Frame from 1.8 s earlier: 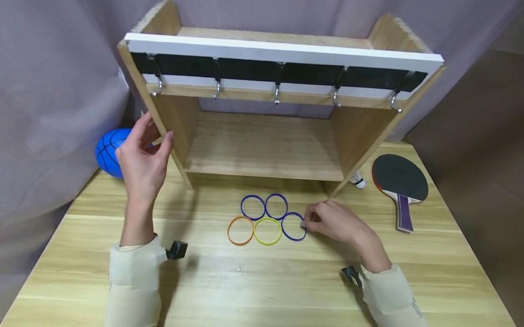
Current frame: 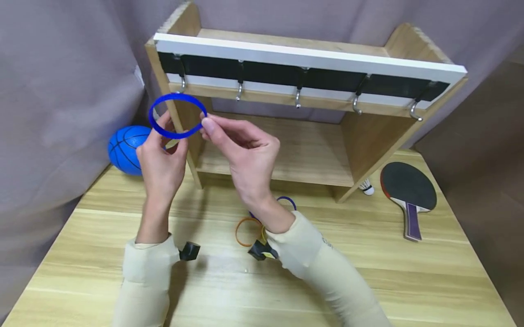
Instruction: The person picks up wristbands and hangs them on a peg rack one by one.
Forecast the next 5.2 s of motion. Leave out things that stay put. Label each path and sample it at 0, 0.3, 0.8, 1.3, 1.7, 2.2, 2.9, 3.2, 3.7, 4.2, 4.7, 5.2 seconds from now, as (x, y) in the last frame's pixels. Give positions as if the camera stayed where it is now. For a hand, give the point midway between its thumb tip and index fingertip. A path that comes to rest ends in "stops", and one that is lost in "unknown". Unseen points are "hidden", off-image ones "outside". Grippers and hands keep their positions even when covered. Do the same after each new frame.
blue wristband: (178, 116) (180, 103) (185, 108) stops
blue wristband: (286, 208) (286, 208) (286, 208) (286, 208) (286, 208) (286, 208) (289, 212) (289, 212) (273, 203) (245, 105) (244, 113) (233, 115)
right hand: (220, 125) (217, 112) (219, 113) (240, 117) (293, 174) (304, 206) (309, 210) (311, 210) (289, 193) (284, 113) (280, 117) (303, 132)

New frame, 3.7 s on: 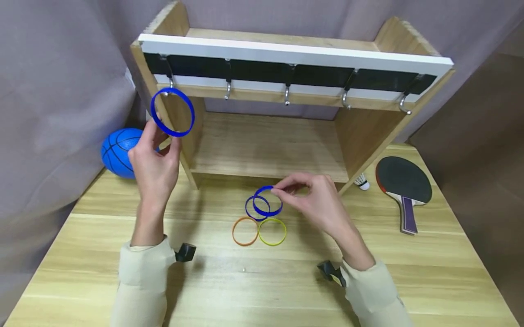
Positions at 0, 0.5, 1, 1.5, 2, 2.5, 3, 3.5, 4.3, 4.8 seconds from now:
blue wristband: (268, 201) (234, 104) (235, 112) (227, 114) stops
yellow wristband: (273, 232) (273, 232) (273, 232) (273, 232) (273, 232) (276, 231) (281, 229) (268, 216) (288, 109) (286, 112)
right hand: (283, 190) (273, 111) (269, 114) (293, 129) (290, 217) (292, 223) (296, 219) (283, 206) (323, 115) (319, 120)

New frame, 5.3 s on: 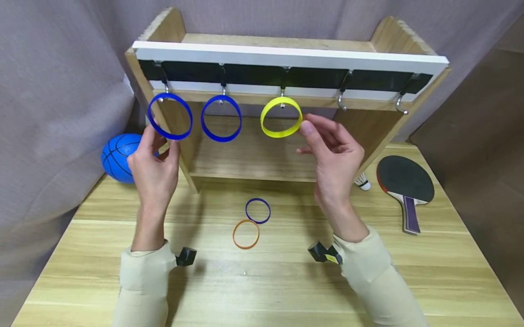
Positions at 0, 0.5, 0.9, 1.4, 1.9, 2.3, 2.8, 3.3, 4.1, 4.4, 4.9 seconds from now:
blue wristband: (258, 211) (258, 211) (258, 211) (266, 214) (266, 213) (260, 205) (344, 114) (341, 120) (333, 122) stops
right hand: (317, 124) (300, 166) (276, 206) (284, 208) (277, 204) (277, 194) (376, 125) (374, 131) (340, 155) (274, 216) (271, 225)

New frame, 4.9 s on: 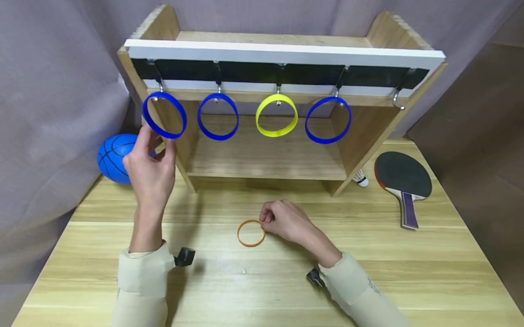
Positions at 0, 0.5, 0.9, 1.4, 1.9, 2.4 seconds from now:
orange wristband: (251, 233) (259, 231) (268, 222) (289, 207) (409, 112) (402, 118)
right hand: (270, 223) (272, 219) (280, 214) (313, 193) (443, 120) (434, 127)

